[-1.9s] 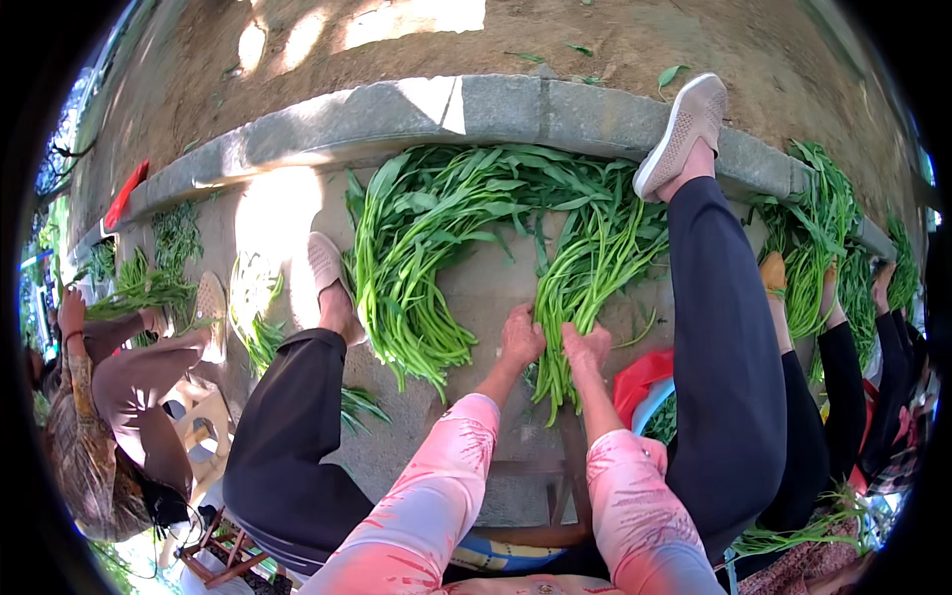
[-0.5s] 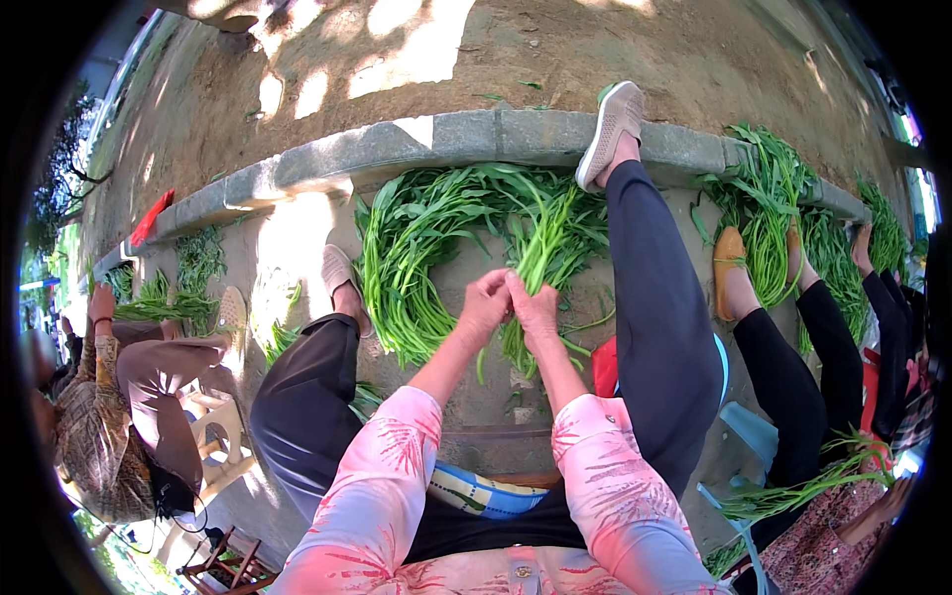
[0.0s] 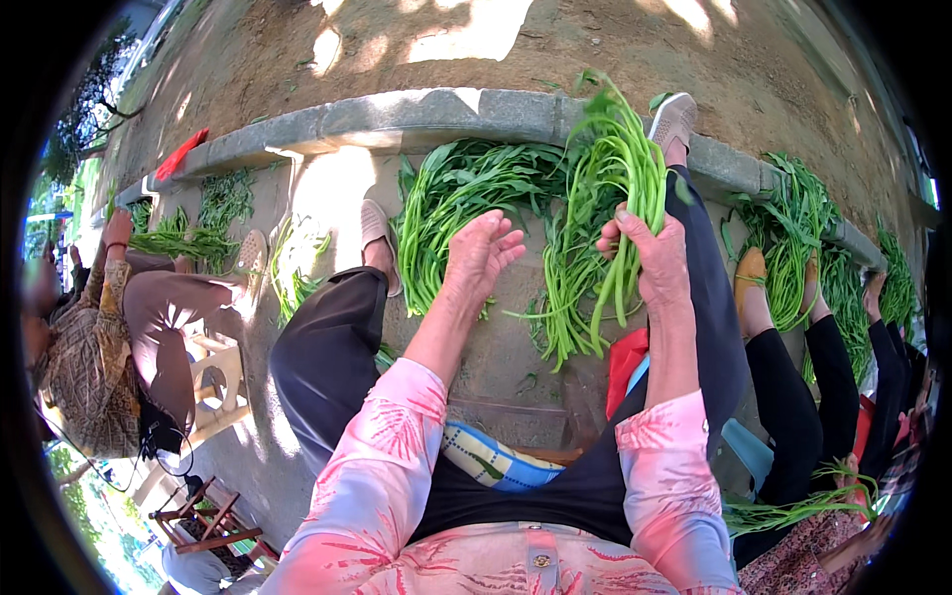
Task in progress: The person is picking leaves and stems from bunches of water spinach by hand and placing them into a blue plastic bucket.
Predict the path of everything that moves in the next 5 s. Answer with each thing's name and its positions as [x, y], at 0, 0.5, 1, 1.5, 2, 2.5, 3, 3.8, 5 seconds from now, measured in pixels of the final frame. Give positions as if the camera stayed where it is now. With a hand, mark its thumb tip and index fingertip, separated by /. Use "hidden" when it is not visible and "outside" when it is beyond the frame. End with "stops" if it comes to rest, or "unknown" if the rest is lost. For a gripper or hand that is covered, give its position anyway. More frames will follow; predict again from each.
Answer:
bunch of water spinach: [631, 186] [730, 168] [579, 302] [560, 389] [502, 430] [487, 460] [489, 437] [489, 441] [649, 524]
left hand: [497, 215]/[501, 214] [487, 274]/[496, 269] [526, 395]/[532, 337] [423, 470]/[434, 416] [509, 456]/[535, 448] [516, 493]/[536, 463] [516, 435]/[536, 414] [484, 409]/[521, 406] [556, 589]/[569, 557]
right hand: [620, 212]/[619, 213] [702, 196]/[693, 196] [549, 350]/[544, 330] [521, 388]/[517, 352] [500, 410]/[468, 400] [509, 474]/[523, 448] [537, 480]/[548, 472] [535, 491]/[546, 488] [672, 559]/[581, 490]

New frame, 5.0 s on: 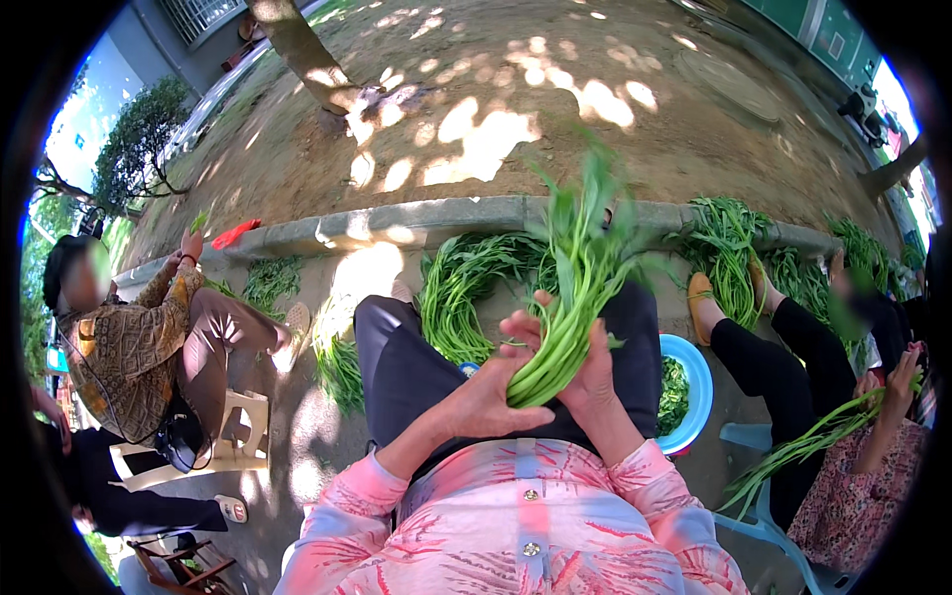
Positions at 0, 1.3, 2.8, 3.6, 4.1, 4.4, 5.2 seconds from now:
bunch of water spinach: [577, 297] [468, 279] [483, 276] [485, 273] [488, 274] [492, 275] [503, 285]
left hand: [552, 419]/[553, 381] [470, 305]/[469, 295] [479, 313]/[488, 298] [475, 307]/[488, 297] [472, 310]/[491, 303] [476, 315]/[493, 302] [495, 325]/[508, 306]
right hand: [607, 318]/[536, 297] [500, 363]/[490, 337] [509, 365]/[500, 364] [515, 376]/[513, 377] [519, 373]/[513, 373] [530, 358]/[520, 358] [505, 368]/[507, 373]

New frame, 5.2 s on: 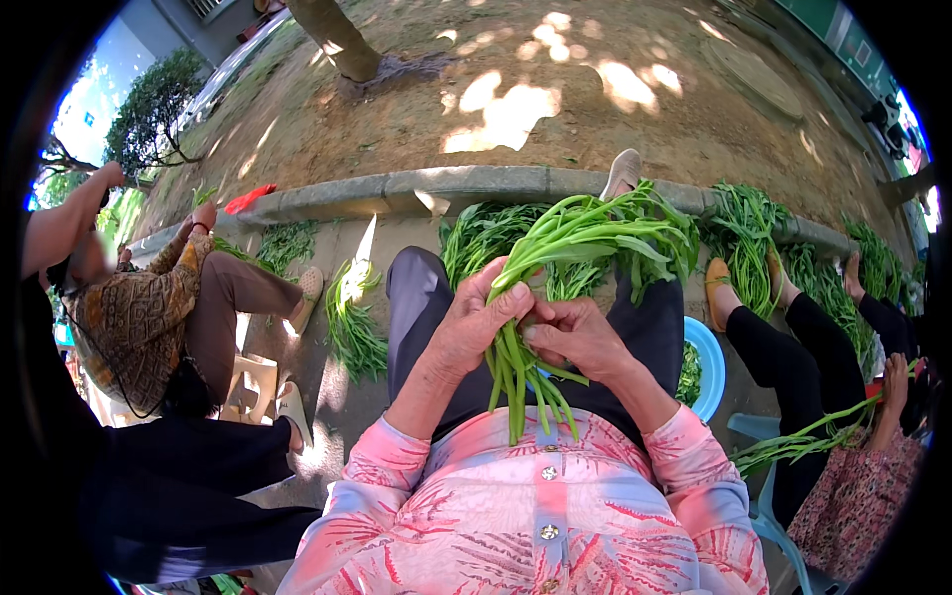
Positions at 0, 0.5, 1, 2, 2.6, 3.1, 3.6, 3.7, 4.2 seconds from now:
bunch of water spinach: [535, 245] [538, 242] [538, 239] [543, 248] [543, 242] [540, 244] [548, 242] [557, 237] [562, 235]
left hand: [527, 285]/[539, 268] [524, 281]/[534, 266] [523, 281]/[537, 265] [540, 282]/[546, 267] [524, 281]/[540, 265] [518, 284]/[536, 267] [533, 275]/[547, 258] [532, 270]/[550, 259] [530, 257]/[561, 256]
right hand: [531, 332]/[533, 338] [541, 347]/[532, 349] [550, 320]/[539, 323] [534, 347]/[534, 348] [581, 298]/[580, 303] [544, 311]/[530, 318] [536, 321]/[527, 318] [543, 323]/[536, 326] [646, 295]/[640, 303]

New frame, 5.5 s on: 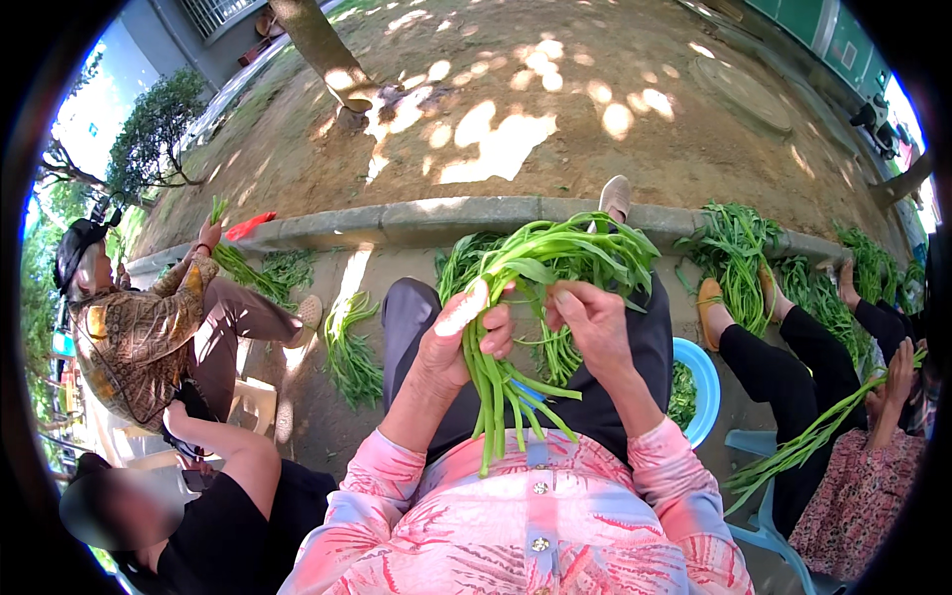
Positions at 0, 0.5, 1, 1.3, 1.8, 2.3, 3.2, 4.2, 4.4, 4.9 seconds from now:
bunch of water spinach: [518, 260] [522, 273] [520, 281] [525, 284] [530, 290] [531, 292] [540, 295] [525, 292] [541, 285] [528, 291]
left hand: [478, 285]/[512, 286] [491, 289]/[522, 292] [507, 311]/[518, 305] [502, 308]/[525, 307] [503, 305]/[530, 313] [510, 303]/[526, 320] [523, 303]/[533, 323] [493, 295]/[530, 311] [494, 287]/[530, 307] [492, 288]/[529, 307]
right hand: [558, 298]/[546, 297] [535, 323]/[528, 329] [544, 333]/[537, 331] [547, 321]/[539, 323] [544, 320]/[532, 324] [533, 335]/[526, 333] [549, 320]/[543, 329] [676, 309]/[672, 298] [694, 348]/[696, 345] [582, 339]/[573, 324]

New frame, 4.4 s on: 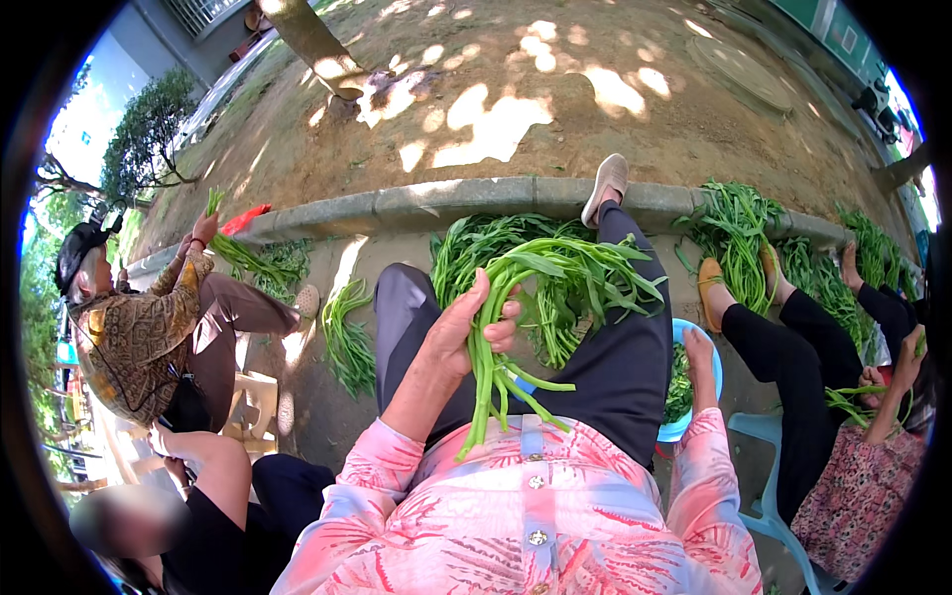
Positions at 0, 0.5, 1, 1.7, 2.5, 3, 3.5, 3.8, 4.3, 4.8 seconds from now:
bunch of water spinach: [513, 271] [500, 278] [503, 290] [480, 288] [476, 287] [473, 290] [463, 288] [468, 289] [478, 290] [487, 291]
left hand: [464, 277]/[503, 294] [462, 278]/[502, 295] [513, 324]/[507, 316] [491, 307]/[491, 301] [490, 314]/[490, 298] [490, 313]/[492, 300] [481, 312]/[481, 299] [481, 316]/[484, 301] [492, 319]/[497, 312] [496, 324]/[502, 317]
right hand: [681, 323]/[682, 320] [560, 323]/[550, 308] [517, 317]/[507, 316] [536, 337]/[518, 348] [538, 342]/[521, 330] [531, 326]/[518, 331] [537, 335]/[529, 340] [535, 320]/[522, 319] [521, 328]/[515, 331] [540, 319]/[530, 320]

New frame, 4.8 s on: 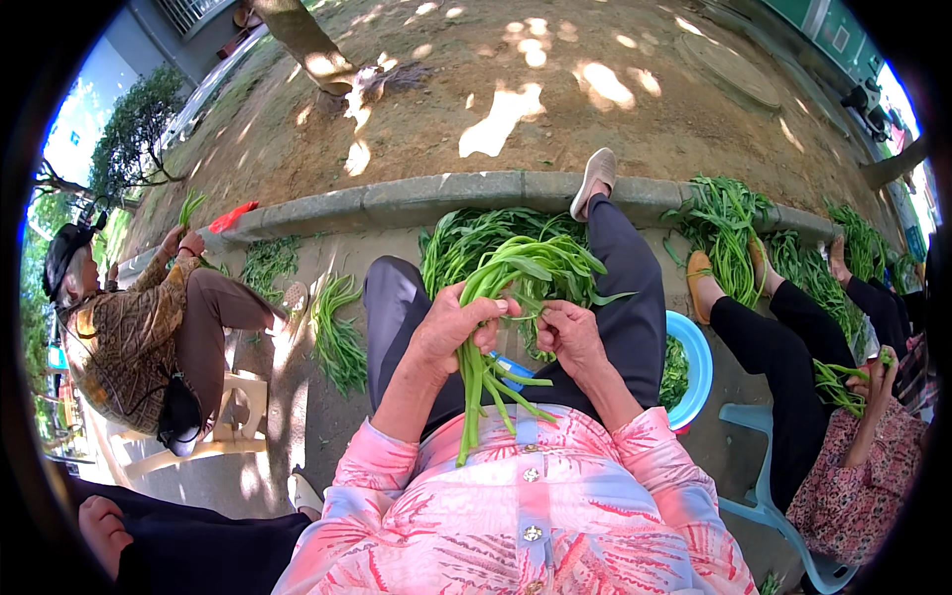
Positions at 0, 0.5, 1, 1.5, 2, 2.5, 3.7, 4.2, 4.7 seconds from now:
bunch of water spinach: [497, 272] [492, 273] [493, 254] [480, 243] [510, 264] [471, 250] [590, 298] [586, 291] [580, 281]
left hand: [505, 306]/[511, 301] [504, 310]/[503, 297] [494, 308]/[492, 270] [477, 280]/[481, 267] [490, 278]/[506, 289] [436, 247]/[477, 269] [566, 393]/[546, 347] [566, 406]/[551, 375] [545, 367]/[572, 350]
right hand: [548, 305]/[538, 306] [532, 309]/[527, 318] [532, 278]/[524, 280] [521, 275]/[506, 280] [524, 292]/[515, 292] [688, 297]/[685, 293] [622, 291]/[586, 271] [601, 272]/[594, 242] [638, 271]/[618, 245]

